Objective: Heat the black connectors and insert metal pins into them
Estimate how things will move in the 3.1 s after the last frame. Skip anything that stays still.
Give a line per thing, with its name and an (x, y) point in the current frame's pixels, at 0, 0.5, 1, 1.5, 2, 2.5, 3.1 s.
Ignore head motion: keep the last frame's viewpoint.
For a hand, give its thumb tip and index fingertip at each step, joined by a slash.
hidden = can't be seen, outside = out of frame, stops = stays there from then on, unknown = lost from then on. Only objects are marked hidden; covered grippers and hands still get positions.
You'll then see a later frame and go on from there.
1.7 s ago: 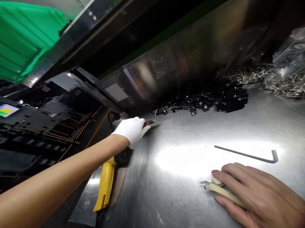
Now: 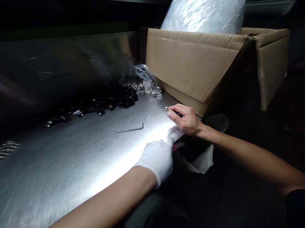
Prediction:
red and black handled pliers: (174, 148) (199, 153) (44, 190) outside outside (42, 204) (49, 199)
cream handled cutters: (169, 111) (157, 124) (151, 125) (144, 125) stops
black connector: hidden hidden hidden (93, 118) (75, 132) (45, 185) (63, 184)
left hand: (168, 155)/(171, 146) (191, 153)/(191, 150) (63, 185)/(80, 180) outside/(18, 221) outside/(25, 222) outside/(18, 210) (28, 225)/(26, 207)
right hand: (167, 115)/(165, 113) (156, 125)/(158, 123) (122, 121)/(122, 113) (92, 123)/(96, 116) (74, 137)/(78, 128) (51, 199)/(41, 183) (47, 202)/(52, 184)

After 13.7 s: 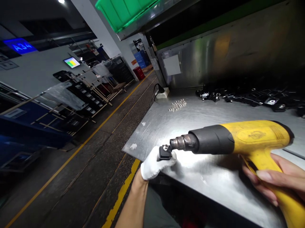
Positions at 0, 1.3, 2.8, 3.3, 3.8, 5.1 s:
red and black handled pliers: (162, 157) (163, 160) hidden (161, 145) stops
black connector: (165, 151) (163, 154) hidden (168, 141) stops
left hand: (177, 161)/(174, 163) (175, 174)/(177, 174) unknown

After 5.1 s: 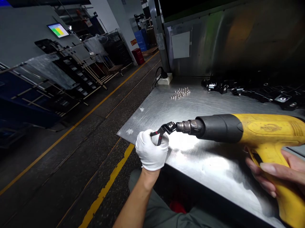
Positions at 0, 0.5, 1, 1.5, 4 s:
yellow heat gun: (266, 132) (267, 131) (267, 130) (268, 131) (154, 105)
red and black handled pliers: (161, 131) (162, 131) (162, 131) (162, 131) (162, 165)
black connector: (170, 127) (172, 126) (172, 125) (172, 125) (168, 158)
left hand: (159, 135)/(154, 134) (161, 135)/(155, 135) (161, 135)/(155, 134) (160, 135)/(155, 134) (175, 170)/(173, 156)
right hand: (261, 166)/(251, 166) (261, 166)/(251, 170) (261, 165)/(251, 167) (261, 165)/(251, 167) (223, 137)/(225, 130)

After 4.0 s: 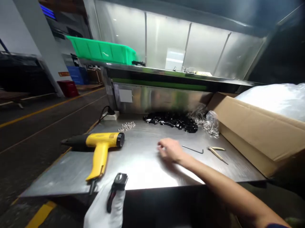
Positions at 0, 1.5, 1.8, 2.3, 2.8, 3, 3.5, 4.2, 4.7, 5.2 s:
red and black handled pliers: (116, 188) (152, 163) (152, 163) (152, 163) (152, 163) (153, 163) (153, 163) (157, 163) (159, 162) (160, 162)
metal hex key: (193, 150) (178, 152) (178, 152) (178, 152) (178, 153) (177, 154) (178, 154) stops
black connector: (122, 179) (158, 166) (158, 166) (158, 166) (158, 165) (160, 165) (160, 166) (163, 163) (164, 162) (166, 160)
left hand: (128, 184)/(126, 177) (152, 165)/(151, 158) (153, 165)/(150, 159) (153, 165)/(151, 159) (154, 165)/(149, 161) (155, 166)/(148, 162) (156, 165)/(148, 163) (159, 165)/(150, 167) (162, 165)/(152, 169) (165, 165)/(153, 169)
right hand: (158, 151)/(159, 146) (180, 155)/(179, 160) (179, 156)/(176, 159) (179, 157)/(175, 159) (179, 158)/(175, 160) (178, 158)/(176, 161) (179, 157)/(176, 160) (180, 157)/(182, 163) stops

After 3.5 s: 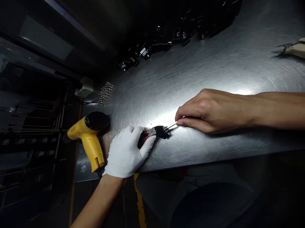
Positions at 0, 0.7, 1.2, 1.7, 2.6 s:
red and black handled pliers: (149, 133) (153, 133) (154, 133) (156, 132) (155, 135)
metal hex key: (173, 125) (174, 125) (175, 126) (178, 125) (181, 129)
black connector: (161, 131) (162, 128) (163, 127) (164, 125) (166, 133)
left hand: (152, 137)/(144, 135) (156, 137)/(144, 142) (158, 138)/(148, 144) (162, 137)/(150, 142) (158, 138)/(146, 141)
right hand: (181, 122)/(179, 125) (184, 122)/(193, 126) (187, 123)/(192, 126) (187, 122)/(189, 124) (190, 127)/(194, 129)

